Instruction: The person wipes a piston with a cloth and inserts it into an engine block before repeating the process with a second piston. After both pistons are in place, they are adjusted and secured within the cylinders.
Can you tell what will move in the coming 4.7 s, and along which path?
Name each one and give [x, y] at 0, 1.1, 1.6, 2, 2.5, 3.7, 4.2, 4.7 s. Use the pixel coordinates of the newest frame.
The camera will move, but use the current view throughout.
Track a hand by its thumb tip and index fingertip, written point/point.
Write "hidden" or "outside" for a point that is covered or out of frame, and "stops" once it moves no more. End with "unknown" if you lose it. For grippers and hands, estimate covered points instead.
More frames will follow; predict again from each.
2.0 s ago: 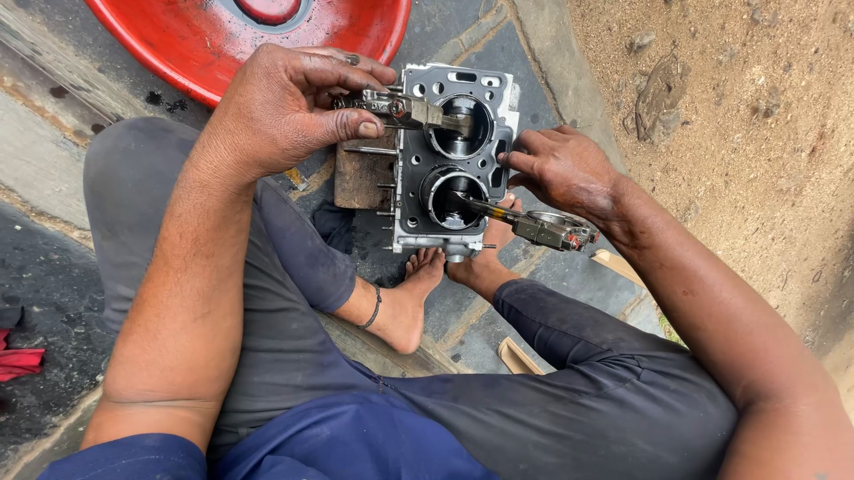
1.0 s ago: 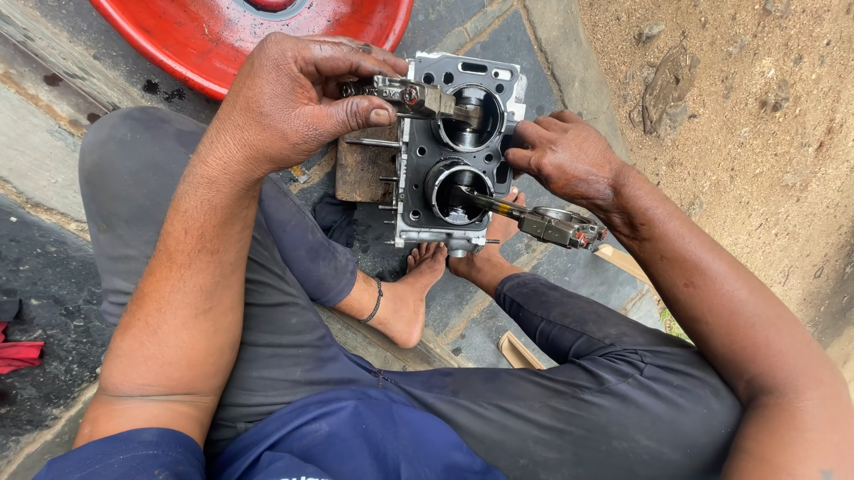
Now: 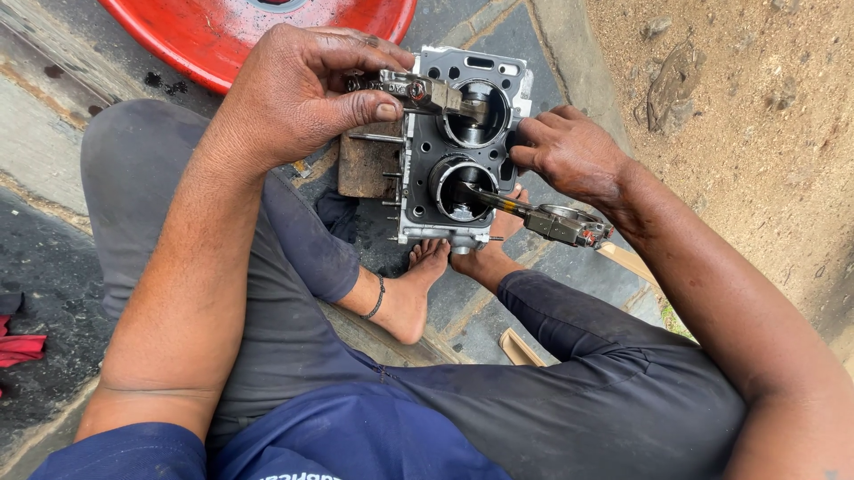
left hand: [394, 112]/[407, 65] [388, 113]/[401, 62] [384, 111]/[397, 61] [385, 114]/[401, 65] [383, 113]/[400, 61] [442, 146]/[424, 125] [447, 128]/[429, 119] [449, 133]/[435, 122]
right hand: [531, 161]/[523, 161] [528, 169]/[519, 157] [526, 176]/[514, 157] [528, 177]/[517, 161] [528, 169]/[510, 163] [527, 173]/[512, 166] [523, 180]/[512, 155] [520, 182]/[509, 156]

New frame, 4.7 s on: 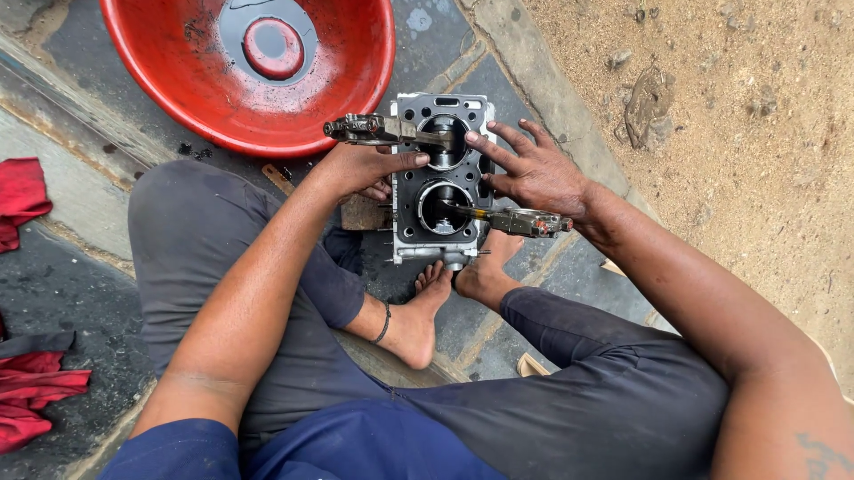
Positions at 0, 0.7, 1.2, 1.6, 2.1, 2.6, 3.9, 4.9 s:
left hand: [425, 160]/[414, 153] [423, 163]/[411, 156] [412, 182]/[397, 165] [401, 191]/[386, 165] [375, 171]/[363, 146] [369, 161]/[362, 114] [389, 162]/[401, 94] [393, 164]/[403, 92]
right hand: [500, 198]/[486, 176] [505, 199]/[486, 181] [505, 207]/[490, 181] [498, 215]/[492, 184] [501, 210]/[487, 184] [506, 210]/[488, 186] [507, 203]/[488, 187] [507, 203]/[488, 187]

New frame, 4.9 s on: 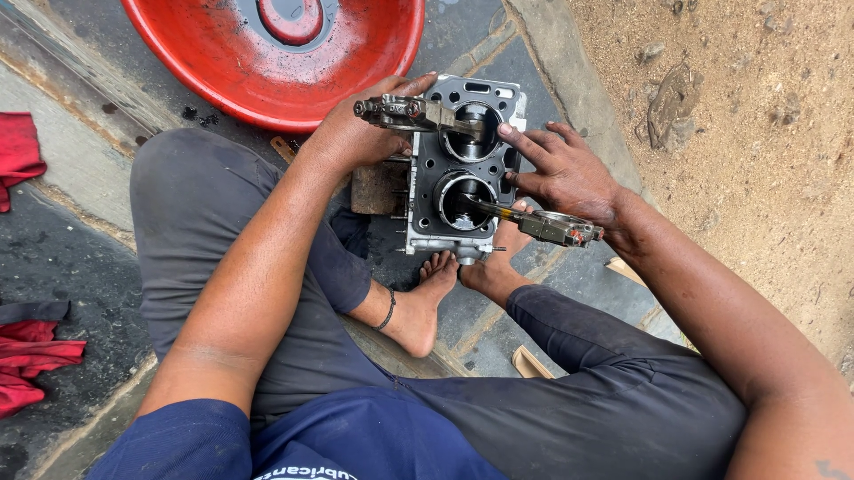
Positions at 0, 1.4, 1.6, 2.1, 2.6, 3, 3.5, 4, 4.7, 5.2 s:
left hand: [416, 148]/[435, 73] [402, 110]/[404, 105] [406, 109]/[406, 103] [416, 147]/[407, 121] [409, 189]/[394, 155] stops

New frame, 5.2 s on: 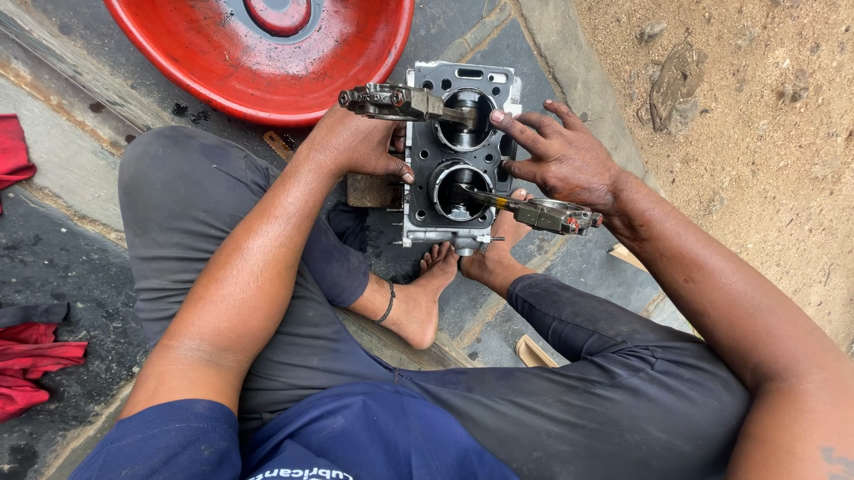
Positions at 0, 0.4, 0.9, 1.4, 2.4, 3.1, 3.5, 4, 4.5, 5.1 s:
left hand: [404, 184]/[392, 144] [406, 184]/[392, 145] [408, 181]/[392, 150] [407, 184]/[400, 156] [409, 185]/[402, 160] [413, 171]/[403, 148] [433, 154]/[423, 94] [445, 166]/[458, 87] stops
right hand: [525, 191]/[508, 167] [527, 191]/[510, 167] [528, 187]/[510, 168] [529, 188]/[509, 169] [535, 176]/[517, 170] [539, 180]/[509, 166] [538, 180]/[506, 164] [525, 189]/[505, 169] [525, 199]/[501, 171] [516, 150]/[527, 117]

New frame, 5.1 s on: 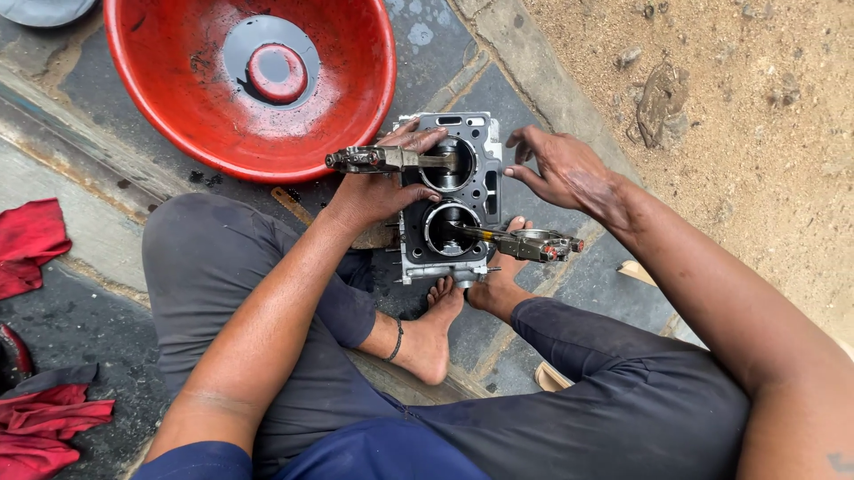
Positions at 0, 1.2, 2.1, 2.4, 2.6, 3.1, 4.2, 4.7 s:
right hand: [506, 178]/[513, 146] [492, 178]/[512, 192] stops

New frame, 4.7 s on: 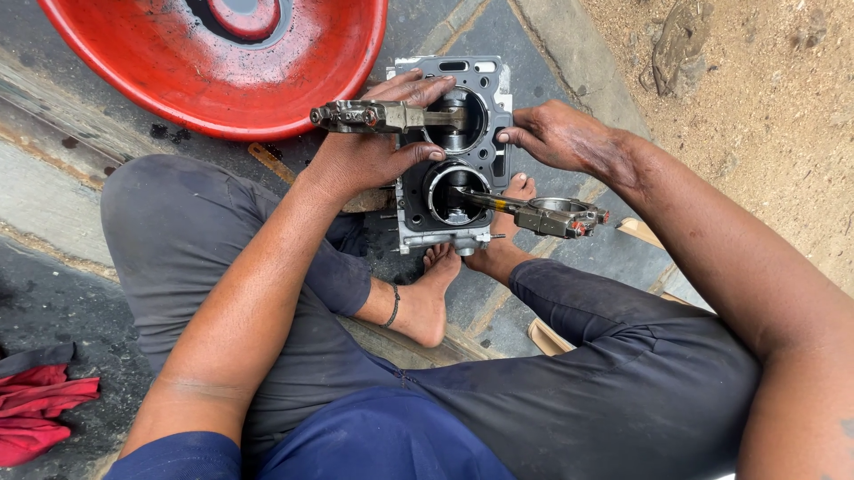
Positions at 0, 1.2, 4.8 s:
left hand: [443, 166]/[446, 82] [442, 169]/[448, 80] [527, 187]/[519, 72]
right hand: [499, 140]/[523, 145] [504, 154]/[480, 88] [742, 229]/[736, 147]

